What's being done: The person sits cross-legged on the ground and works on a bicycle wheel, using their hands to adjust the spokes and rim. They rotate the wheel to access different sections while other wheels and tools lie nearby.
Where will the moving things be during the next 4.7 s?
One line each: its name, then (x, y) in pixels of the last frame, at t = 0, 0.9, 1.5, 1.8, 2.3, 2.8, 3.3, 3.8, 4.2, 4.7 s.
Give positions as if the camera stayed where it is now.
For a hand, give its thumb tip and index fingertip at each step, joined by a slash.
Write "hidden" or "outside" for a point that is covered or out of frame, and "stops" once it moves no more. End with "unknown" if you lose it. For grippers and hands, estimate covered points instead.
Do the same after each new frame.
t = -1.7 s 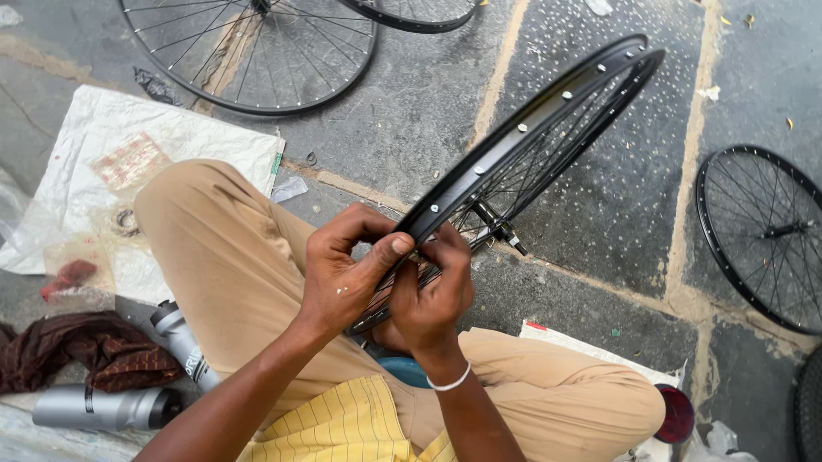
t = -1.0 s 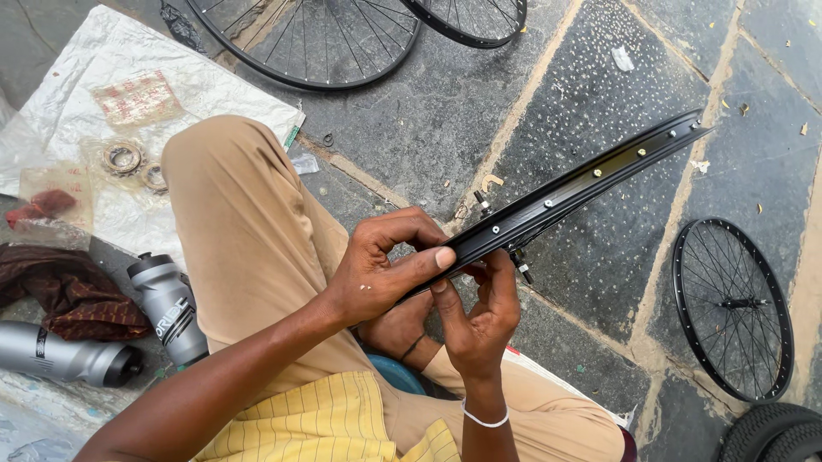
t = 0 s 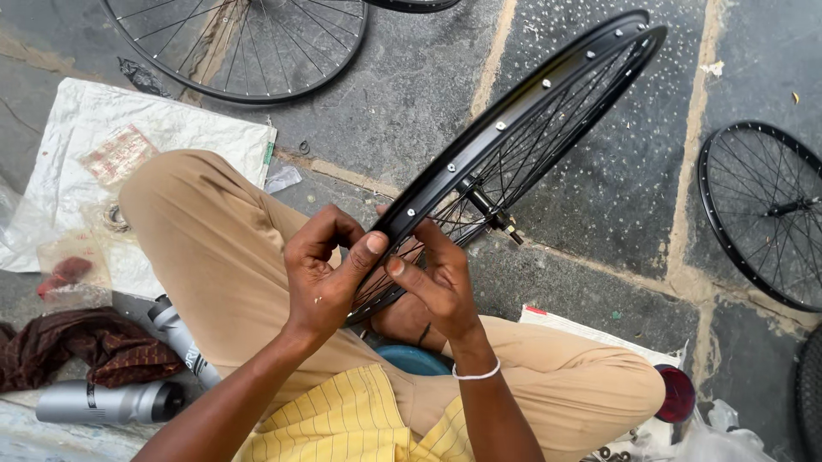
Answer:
black spoked bicycle wheel: (501, 173) (484, 172) (491, 173) (488, 172) (490, 168) (491, 165) (486, 169) (490, 160) (489, 161) (487, 169)
small metal spoke wrench: hidden (393, 244) hidden hidden hidden (425, 251) (417, 233) (384, 245) (387, 243) (382, 255)
left hand: (380, 237)/(362, 248) (374, 224)/(364, 231) (381, 228)/(378, 212) (383, 225)/(378, 210) (387, 227)/(409, 228) (349, 212)/(398, 221) (385, 218)/(368, 246) (361, 220)/(354, 234) (366, 226)/(363, 231) (365, 223)/(361, 230)
right hand: (400, 270)/(396, 233) (398, 255)/(391, 228) (396, 236)/(410, 231) (389, 238)/(429, 227) (398, 254)/(418, 241) (402, 251)/(435, 220) (419, 248)/(433, 221) (378, 257)/(381, 235) (380, 248)/(401, 207) (380, 273)/(381, 235)

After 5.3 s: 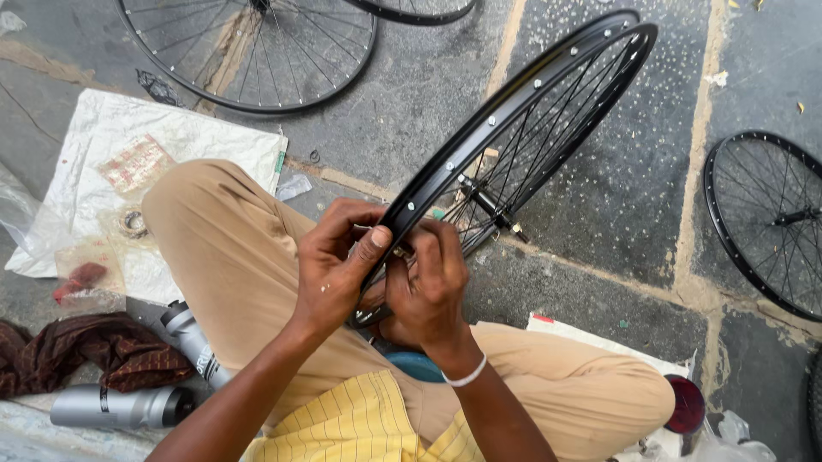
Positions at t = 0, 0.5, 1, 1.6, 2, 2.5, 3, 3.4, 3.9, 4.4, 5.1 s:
small metal spoke wrench: (402, 253) (425, 194) (417, 212) (411, 216) (408, 219) hidden hidden hidden hidden hidden hidden
left hand: (378, 228)/(385, 214) (392, 198)/(369, 231) (392, 191)/(362, 231) (391, 202)/(382, 207) (394, 202)/(399, 185) (399, 202)/(393, 199) (429, 264)/(426, 210) (434, 259)/(437, 214) (441, 254)/(416, 196) (445, 254)/(429, 211) (438, 248)/(416, 206)
right hand: (399, 241)/(408, 224) (416, 209)/(431, 179) (423, 219)/(415, 195) (412, 206)/(408, 197) (400, 210)/(425, 201) (401, 219)/(429, 210) (408, 251)/(427, 239) (411, 236)/(433, 224) (429, 228)/(454, 222) (430, 239)/(457, 227) (408, 230)/(440, 214)

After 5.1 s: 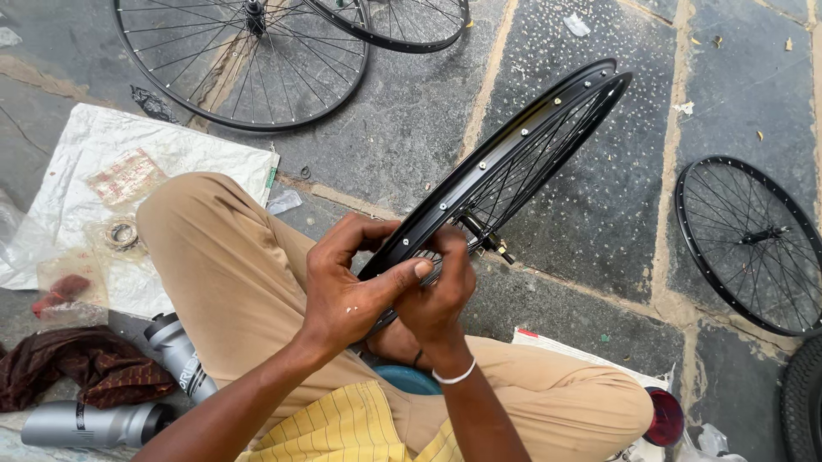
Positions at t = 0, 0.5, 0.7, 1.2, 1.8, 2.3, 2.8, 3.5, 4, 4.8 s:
black spoked bicycle wheel: (491, 195) (485, 200) (494, 190) (489, 190) (479, 188) (477, 195) (476, 189) (482, 191) (474, 190) (491, 185)
small metal spoke wrench: hidden (464, 243) (434, 237) (404, 229) (402, 240) (412, 243) (411, 239) (427, 248) hidden hidden
left hand: (425, 266)/(403, 225) (430, 246)/(416, 203) (401, 259)/(387, 224) (392, 260)/(381, 221) (398, 261)/(384, 219) (400, 266)/(383, 217) (401, 253)/(385, 206) (421, 266)/(402, 227) (423, 269)/(425, 228) (422, 262)/(408, 219)
right hand: (396, 249)/(426, 234) (453, 258)/(481, 242) (423, 247)/(434, 219) (402, 265)/(406, 216) (404, 253)/(414, 233) (419, 243)/(409, 222) (410, 241)/(414, 226) (415, 257)/(413, 213) (410, 262)/(430, 249) (413, 234)/(435, 224)

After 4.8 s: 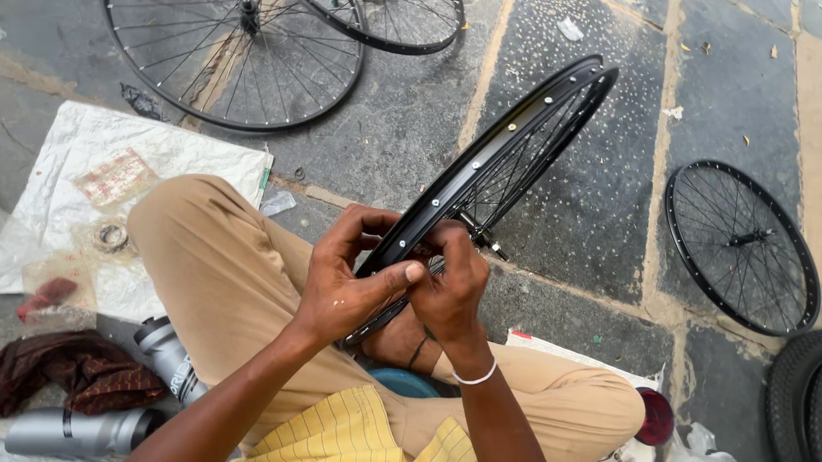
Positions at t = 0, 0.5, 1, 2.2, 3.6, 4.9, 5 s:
small metal spoke wrench: hidden (429, 242) (400, 246) hidden hidden (407, 260) (410, 253)
left hand: (417, 271)/(403, 228) (415, 272)/(404, 234) (388, 266)/(366, 235) (427, 286)/(420, 239) (424, 288)/(406, 239) (401, 279)/(388, 250) (399, 276)/(386, 253)
right hand: (407, 243)/(429, 233) (419, 259)/(435, 234) (419, 253)/(405, 241) (412, 274)/(437, 254) (411, 254)/(429, 234) (405, 281)/(402, 244) (408, 275)/(406, 240)

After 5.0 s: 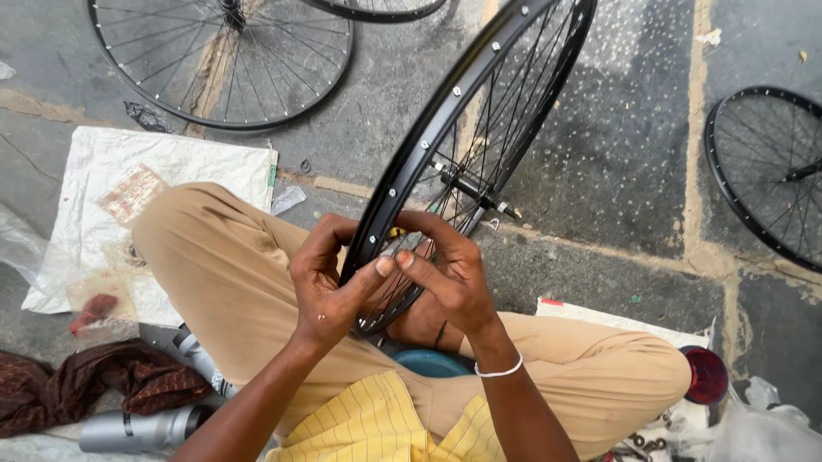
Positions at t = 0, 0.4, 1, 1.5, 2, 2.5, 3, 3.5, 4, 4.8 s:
black spoked bicycle wheel: (467, 154) (478, 163) (477, 163) (466, 166) (464, 164) (463, 153) (458, 166) (464, 171) (473, 161) (463, 164)
small metal spoke wrench: (397, 234) (402, 249) hidden hidden hidden (444, 217) (410, 224) (375, 231) hidden hidden
left hand: (388, 259)/(372, 237) (395, 267)/(378, 218) (408, 268)/(398, 224) (414, 280)/(416, 237) (411, 281)/(401, 228) (431, 239)/(412, 189) (375, 257)/(345, 213) (378, 254)/(364, 209) (393, 256)/(365, 196) (404, 271)/(401, 219)
right hand: (398, 258)/(392, 219) (388, 241)/(390, 214) (409, 256)/(421, 243) (404, 257)/(427, 246) (407, 246)/(432, 237) (421, 256)/(444, 234) (378, 260)/(372, 213) (373, 246)/(377, 214) (374, 243)/(409, 217) (387, 244)/(408, 229)

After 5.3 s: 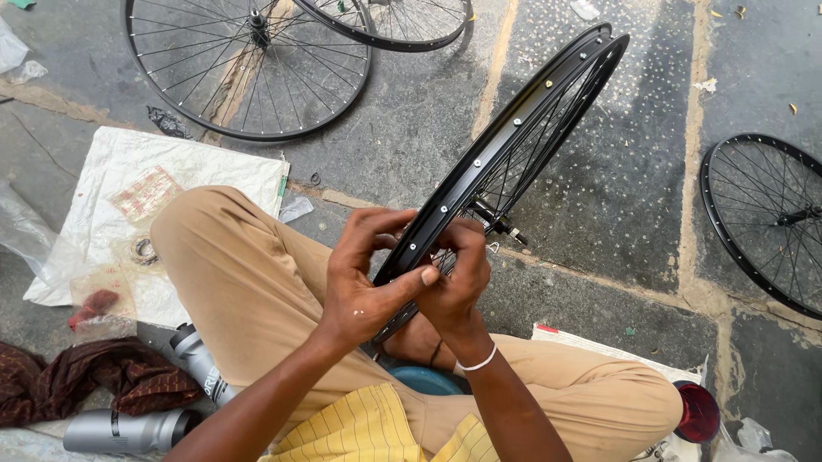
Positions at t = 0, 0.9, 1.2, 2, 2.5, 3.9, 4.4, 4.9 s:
left hand: (425, 275)/(407, 217) (426, 267)/(406, 226) (425, 280)/(428, 232) (423, 272)/(413, 226) (430, 260)/(418, 201) (436, 279)/(433, 231) (441, 276)/(433, 217) (450, 272)/(444, 227)
right hand: (406, 249)/(435, 238) (411, 248)/(443, 236) (405, 255)/(437, 240) (403, 249)/(422, 221) (432, 240)/(449, 215) (438, 263)/(449, 249) (434, 249)/(467, 239) (438, 257)/(463, 241)

